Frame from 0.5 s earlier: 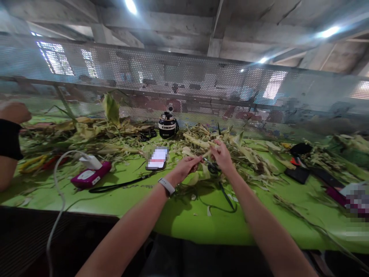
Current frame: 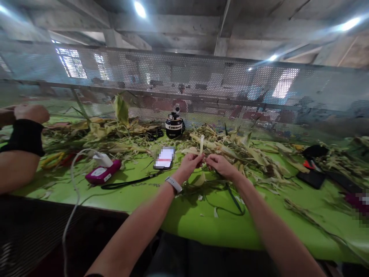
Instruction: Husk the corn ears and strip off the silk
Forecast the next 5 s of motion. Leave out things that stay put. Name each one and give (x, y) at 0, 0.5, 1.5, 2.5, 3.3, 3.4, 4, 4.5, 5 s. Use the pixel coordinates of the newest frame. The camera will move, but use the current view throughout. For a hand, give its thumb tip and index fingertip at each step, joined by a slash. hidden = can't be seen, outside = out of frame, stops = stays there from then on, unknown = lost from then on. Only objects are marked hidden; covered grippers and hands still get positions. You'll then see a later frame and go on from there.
pale corn husk strip: (202, 147) (206, 149) (215, 151) (194, 144) (196, 143) (196, 143) (193, 143) (203, 145) (211, 147)
left hand: (207, 154)/(204, 163) (209, 156)/(205, 163) (210, 157)/(210, 162) (202, 150)/(199, 147) (203, 152)/(201, 149) (203, 152)/(201, 149) (201, 150)/(199, 148) (201, 156)/(202, 156) (209, 158)/(206, 158)
right hand: (203, 160)/(208, 166) (209, 153)/(211, 155) (213, 147)/(215, 156) (195, 163)/(200, 167) (194, 164)/(198, 163) (193, 167)/(197, 167) (195, 164)/(197, 166) (209, 154)/(206, 155) (210, 153)/(210, 154)

